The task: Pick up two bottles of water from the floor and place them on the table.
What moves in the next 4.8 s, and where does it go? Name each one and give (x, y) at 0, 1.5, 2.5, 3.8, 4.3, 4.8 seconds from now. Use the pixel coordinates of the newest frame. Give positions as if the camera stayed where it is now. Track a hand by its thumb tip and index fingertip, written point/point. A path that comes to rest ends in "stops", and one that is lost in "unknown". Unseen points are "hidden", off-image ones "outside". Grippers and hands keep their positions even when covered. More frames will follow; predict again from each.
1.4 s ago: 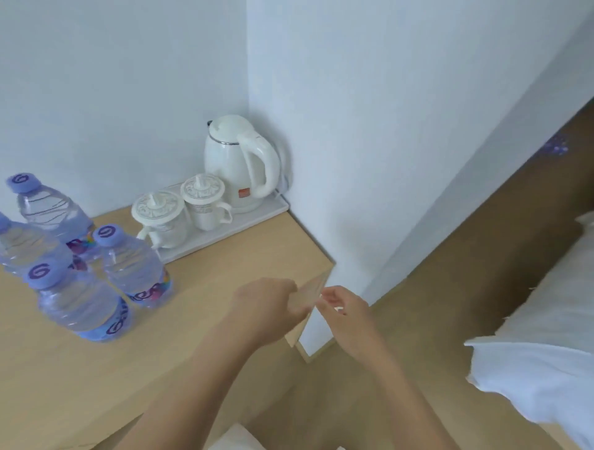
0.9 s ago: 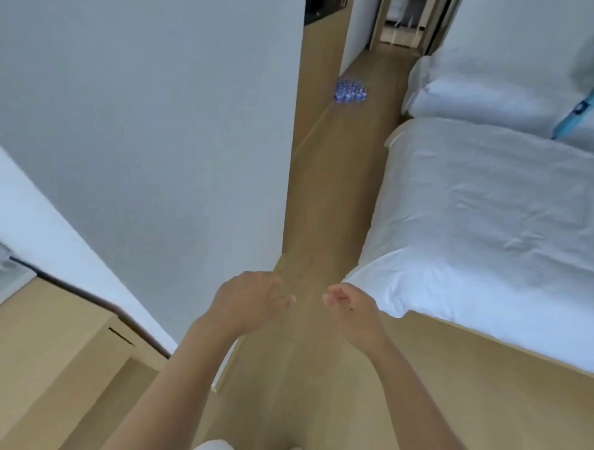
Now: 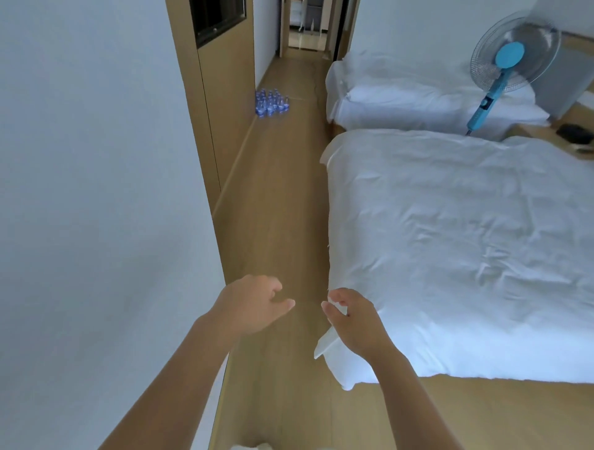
left hand: (292, 295)/(279, 284) (298, 119)/(291, 123) (304, 72)/(299, 76) (294, 50)/(291, 54) (297, 45)/(294, 49) (289, 54)/(287, 57)
right hand: (325, 300)/(327, 290) (313, 126)/(315, 128) (317, 77)/(318, 80) (304, 55)/(305, 58) (306, 49)/(307, 51) (297, 54)/(298, 57)

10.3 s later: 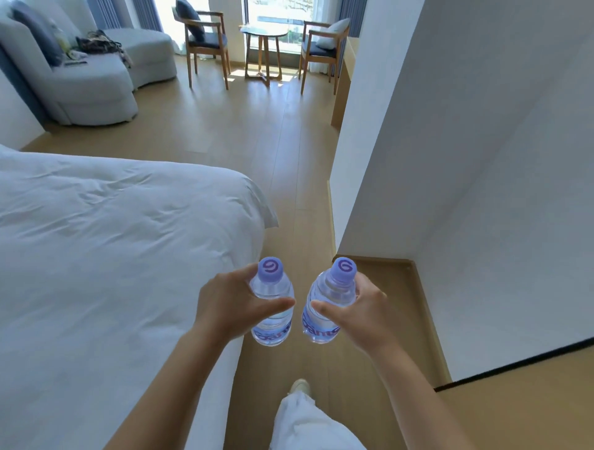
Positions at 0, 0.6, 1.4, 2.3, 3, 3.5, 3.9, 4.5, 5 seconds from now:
clear water bottle with purple cap: (271, 303) (297, 161) (286, 79) (308, 44) (342, 29) (367, 32) (371, 38) (371, 43) hidden
clear water bottle with purple cap: (328, 302) (334, 167) (312, 90) (327, 54) (356, 38) (374, 36) (374, 39) (375, 47) hidden
left hand: (290, 300)/(277, 284) (310, 152)/(297, 153) (293, 71)/(289, 77) (313, 41)/(310, 43) (345, 26)/(345, 28) (371, 29)/(372, 30) (373, 35)/(378, 36) (356, 53)/(361, 59) (334, 51)/(338, 57)
right hand: (313, 302)/(328, 281) (323, 165)/(332, 157) (306, 86)/(313, 83) (322, 51)/(328, 49) (353, 35)/(359, 33) (370, 34)/(376, 32) (372, 36)/(377, 36) (361, 50)/(367, 55) (329, 60)/(330, 66)

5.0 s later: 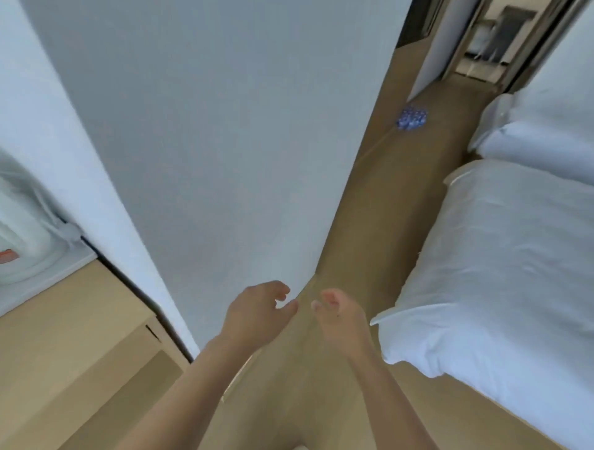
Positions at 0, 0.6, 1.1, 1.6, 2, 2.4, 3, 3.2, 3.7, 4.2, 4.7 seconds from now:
left hand: (298, 295)/(290, 284) (399, 234)/(391, 234) (413, 166)/(406, 166) (425, 144)/(418, 146) (450, 124)/(442, 126) (446, 115)/(439, 117) (444, 92)/(439, 94) (446, 89)/(441, 91) (460, 78)/(455, 79) (455, 70)/(451, 72) (452, 68)/(447, 71)
right hand: (313, 300)/(318, 289) (428, 253)/(432, 247) (432, 183)/(437, 181) (437, 160)/(440, 161) (460, 137)/(462, 139) (458, 126)/(460, 128) (456, 104)/(457, 106) (457, 101)/(458, 103) (473, 85)/(474, 87) (467, 76)/(468, 78) (465, 73)/(465, 76)

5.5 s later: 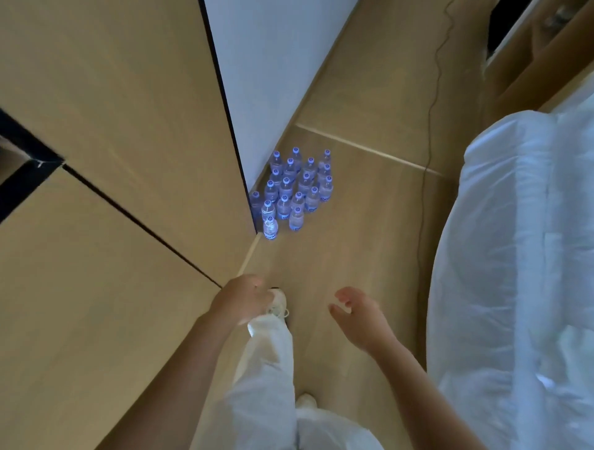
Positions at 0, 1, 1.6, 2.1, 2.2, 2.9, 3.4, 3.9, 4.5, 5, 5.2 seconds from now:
clear water bottle with purple cap: (270, 227) (270, 227) (273, 227) (284, 232) (282, 228) (225, 270) outside hidden hidden hidden hidden
clear water bottle with purple cap: (296, 218) (296, 218) (297, 221) (304, 229) (304, 226) (253, 232) outside hidden hidden hidden hidden
left hand: (270, 294)/(263, 292) (286, 233)/(264, 231) (281, 229)/(269, 225) (296, 232)/(283, 229) (296, 229)/(284, 224) (256, 259)/(214, 253) unknown
right hand: (330, 303)/(334, 292) (296, 226)/(300, 227) (292, 223)/(297, 214) (298, 228)/(304, 219) (299, 224)/(304, 213) (254, 253)/(235, 219) outside unknown

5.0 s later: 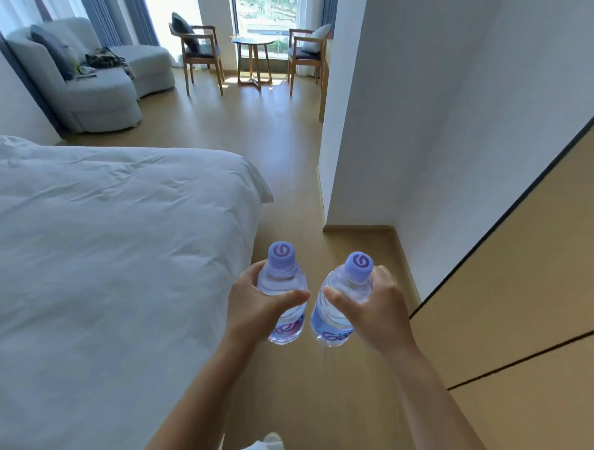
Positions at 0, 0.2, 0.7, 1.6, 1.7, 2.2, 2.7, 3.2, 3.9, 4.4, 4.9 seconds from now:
clear water bottle with purple cap: (282, 294) (275, 223) (303, 137) (279, 66) (276, 62) (283, 48) (297, 34) (306, 24) (333, 24) (348, 26) (349, 27)
clear water bottle with purple cap: (342, 300) (323, 228) (333, 143) (299, 74) (295, 70) (298, 53) (309, 39) (314, 28) (338, 27) (344, 30) (343, 32)
left hand: (307, 296)/(294, 274) (294, 230)/(286, 218) (316, 145)/(308, 140) (287, 74)/(282, 71) (284, 70)/(280, 68) (289, 55)/(287, 53) (302, 41)/(301, 37) (310, 29)/(310, 27) (336, 27)/(336, 27) (349, 30)/(350, 29) (348, 30)/(350, 28)
right hand: (323, 288)/(352, 283) (313, 223)/(336, 224) (322, 147)/(335, 150) (295, 80)/(304, 80) (292, 75)/(300, 76) (295, 59)/(301, 60) (306, 43)/(311, 45) (313, 31)/(316, 32) (336, 30)/(340, 32) (342, 33)/(347, 31) (342, 32)/(350, 31)

